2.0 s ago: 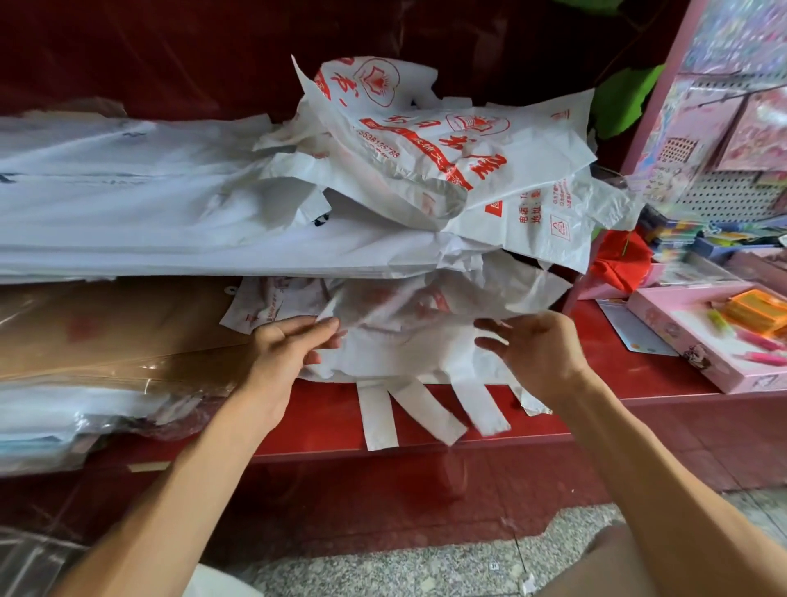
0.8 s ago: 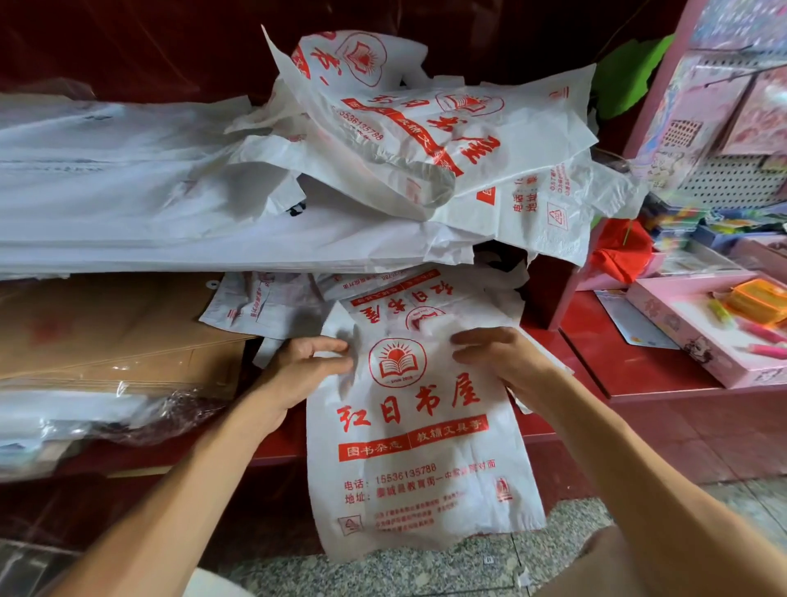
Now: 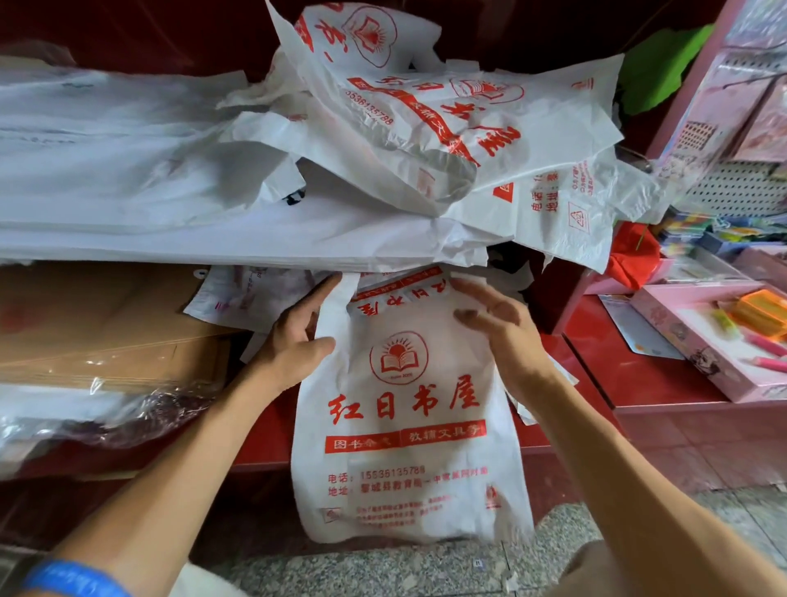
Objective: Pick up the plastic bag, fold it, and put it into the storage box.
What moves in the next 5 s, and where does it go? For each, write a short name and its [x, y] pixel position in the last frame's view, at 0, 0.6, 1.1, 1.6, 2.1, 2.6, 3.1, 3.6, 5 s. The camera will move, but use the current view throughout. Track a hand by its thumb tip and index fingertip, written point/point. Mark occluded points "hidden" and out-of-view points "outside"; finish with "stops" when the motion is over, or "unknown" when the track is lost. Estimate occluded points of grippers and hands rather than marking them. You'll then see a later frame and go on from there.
white plastic bag with red print: [406, 421] [392, 400] [409, 404] [399, 413] [408, 408] [402, 397] [392, 371] [397, 374] [412, 358]
left hand: [327, 349]/[340, 280] [320, 344]/[323, 281] [385, 393]/[377, 349] [376, 397]/[381, 356] [378, 394]/[381, 355] [413, 457]/[406, 425] [340, 422]/[371, 391] [311, 385]/[286, 409] [332, 349]/[326, 359]
right hand: [455, 320]/[444, 286] [442, 338]/[451, 272] [449, 338]/[457, 295] [436, 321]/[442, 295] [447, 327]/[467, 290] [437, 494]/[415, 424] [471, 412]/[458, 411] [490, 380]/[505, 402] [497, 352]/[508, 367]

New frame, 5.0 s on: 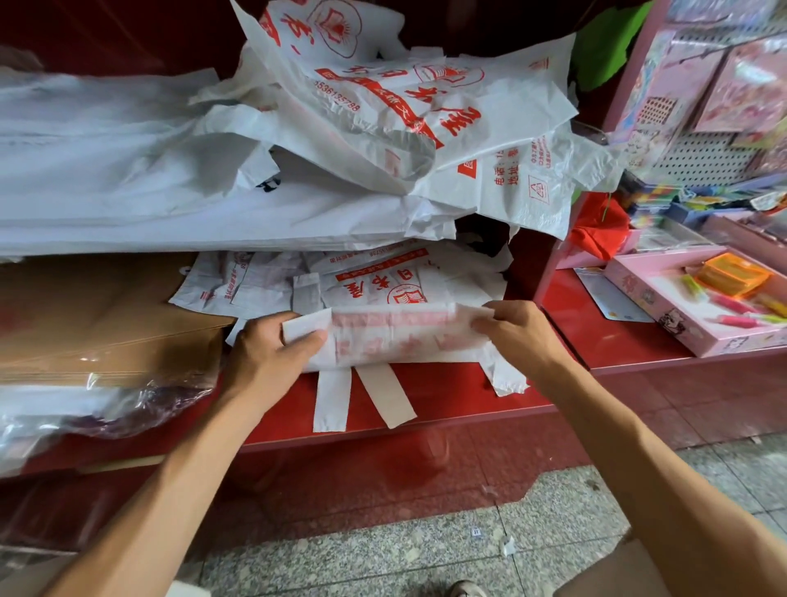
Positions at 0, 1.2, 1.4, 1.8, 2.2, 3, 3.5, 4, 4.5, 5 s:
white plastic bag with red print: [396, 335] [391, 340] [390, 354] [386, 383] [388, 396] [370, 343] [402, 338] [410, 346] [409, 358] [402, 358]
left hand: [319, 332]/[314, 341] [320, 343]/[329, 347] [323, 329]/[310, 320] [313, 408]/[317, 365] [311, 417]/[333, 384] [314, 355]/[310, 342] [361, 394]/[374, 369] [383, 386]/[391, 378] [391, 385]/[387, 348] [374, 390]/[384, 374]
right hand: [476, 324]/[488, 338] [461, 337]/[464, 343] [465, 325]/[475, 316] [465, 406]/[454, 353] [470, 392]/[449, 370] [454, 324]/[472, 298] [395, 389]/[394, 361] [411, 378]/[406, 384] [431, 373]/[440, 378] [429, 403]/[410, 362]

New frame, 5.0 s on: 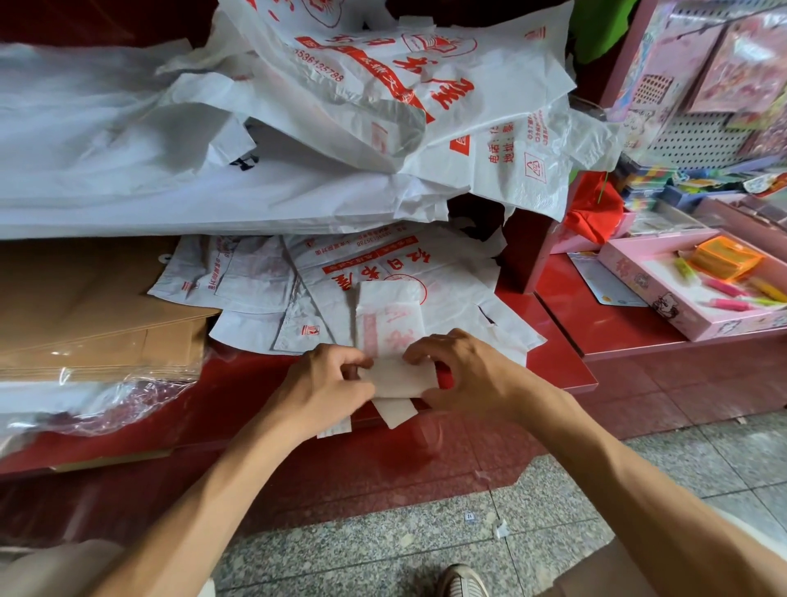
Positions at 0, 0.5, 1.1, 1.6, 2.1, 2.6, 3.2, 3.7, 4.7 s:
white plastic bag with red print: [393, 347] [388, 340] [385, 349] [390, 350] [393, 355] [397, 360] [371, 338] [243, 361] outside
left hand: [365, 380]/[375, 364] [390, 391]/[372, 377] [371, 366]/[362, 358] [368, 364]/[374, 358] [372, 355]/[359, 325] [379, 362]/[377, 331] [357, 352]/[361, 318] [189, 445]/[171, 368] outside
right hand: [421, 392]/[402, 351] [428, 357]/[408, 340] [409, 377]/[397, 339] [431, 382]/[402, 344] [421, 335]/[410, 320] [408, 341]/[436, 342] [393, 326]/[384, 329] [265, 334]/[256, 333] outside

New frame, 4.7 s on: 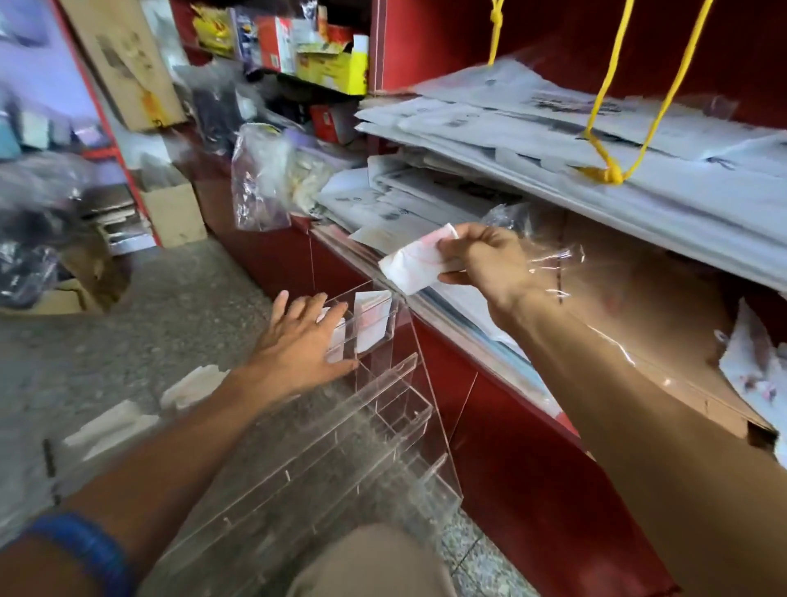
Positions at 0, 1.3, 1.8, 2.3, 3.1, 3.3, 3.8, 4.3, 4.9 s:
white plastic bag with red print: [418, 260] [372, 292] [371, 306] hidden hidden hidden hidden hidden hidden
left hand: [363, 358]/[344, 297] [388, 339]/[377, 306] [389, 327]/[366, 295] [478, 390]/[457, 336] outside outside outside outside outside
right hand: [441, 250]/[438, 248] [378, 266]/[363, 269] [397, 308]/[394, 286] [729, 549]/[741, 467] outside outside outside outside outside

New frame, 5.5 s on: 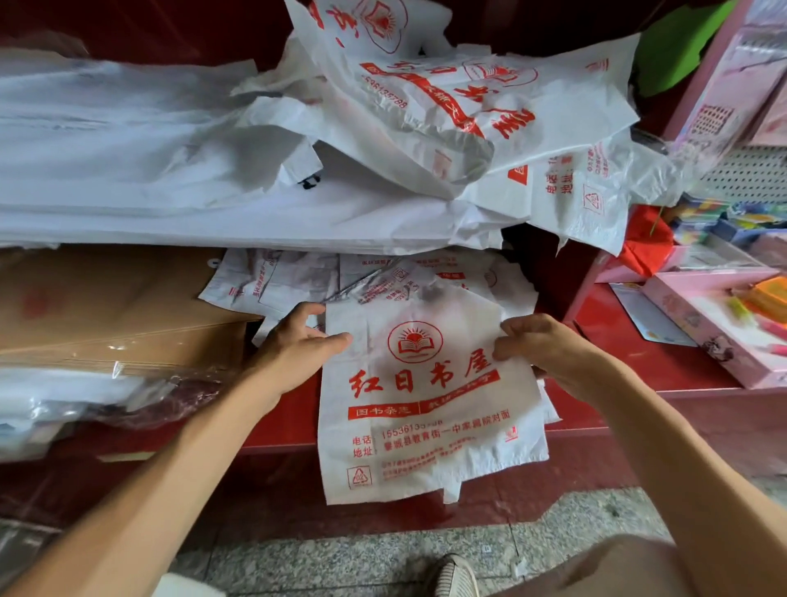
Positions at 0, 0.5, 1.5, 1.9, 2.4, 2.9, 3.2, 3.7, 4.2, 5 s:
white plastic bag with red print: [424, 388] [433, 406] [428, 390] [412, 384] [417, 380] [438, 366] [431, 363] [429, 352] [438, 374] [426, 382]
left hand: [353, 334]/[330, 309] [360, 341]/[347, 303] [392, 388]/[400, 351] [374, 378]/[376, 344] [406, 484]/[436, 382] [343, 382]/[344, 377] [347, 378]/[342, 342] [366, 382]/[388, 347] [347, 350]/[342, 362] [387, 398]/[397, 346]
right hand: [491, 357]/[494, 355] [470, 307]/[480, 277] [480, 324]/[479, 264] [450, 399]/[435, 377] [506, 435]/[475, 412] [514, 378]/[541, 393] [510, 379]/[524, 384] [490, 400]/[470, 363] [507, 380]/[504, 355] [469, 401]/[447, 347]

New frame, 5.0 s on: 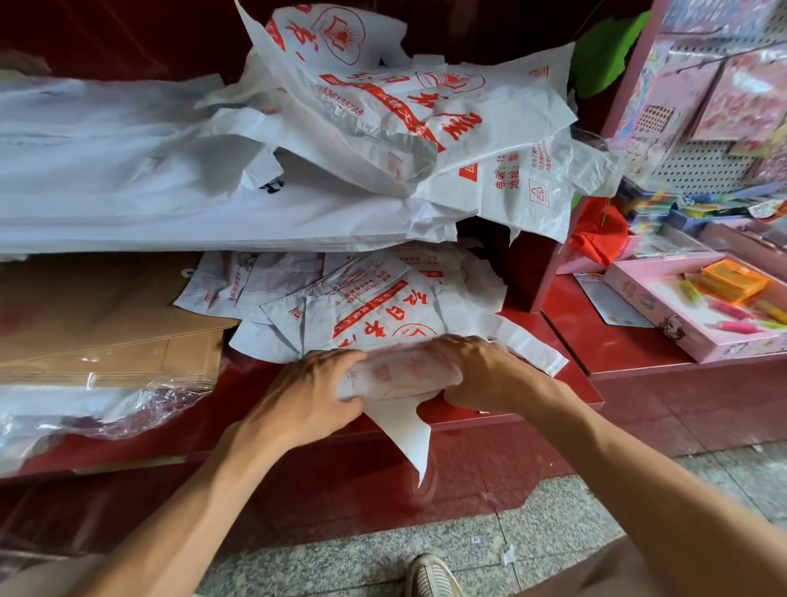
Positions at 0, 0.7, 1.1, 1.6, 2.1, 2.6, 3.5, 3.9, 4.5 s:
white plastic bag with red print: [396, 372] [411, 339] [415, 368] [415, 366] [413, 337] [354, 344] [392, 351] stops
left hand: [363, 393]/[372, 342] [335, 342]/[333, 360] [329, 369]/[327, 346] [368, 422]/[377, 368] [331, 341]/[329, 334] [309, 376]/[306, 343] [383, 391]/[384, 378] [374, 382]/[365, 352] [371, 378]/[372, 349]
right hand: [443, 391]/[421, 341] [482, 343]/[489, 351] [499, 353]/[505, 342] [503, 377]/[477, 345] [490, 307]/[488, 309] [454, 324]/[450, 303] [429, 368]/[424, 373] [435, 370]/[430, 355] [432, 354]/[421, 339]

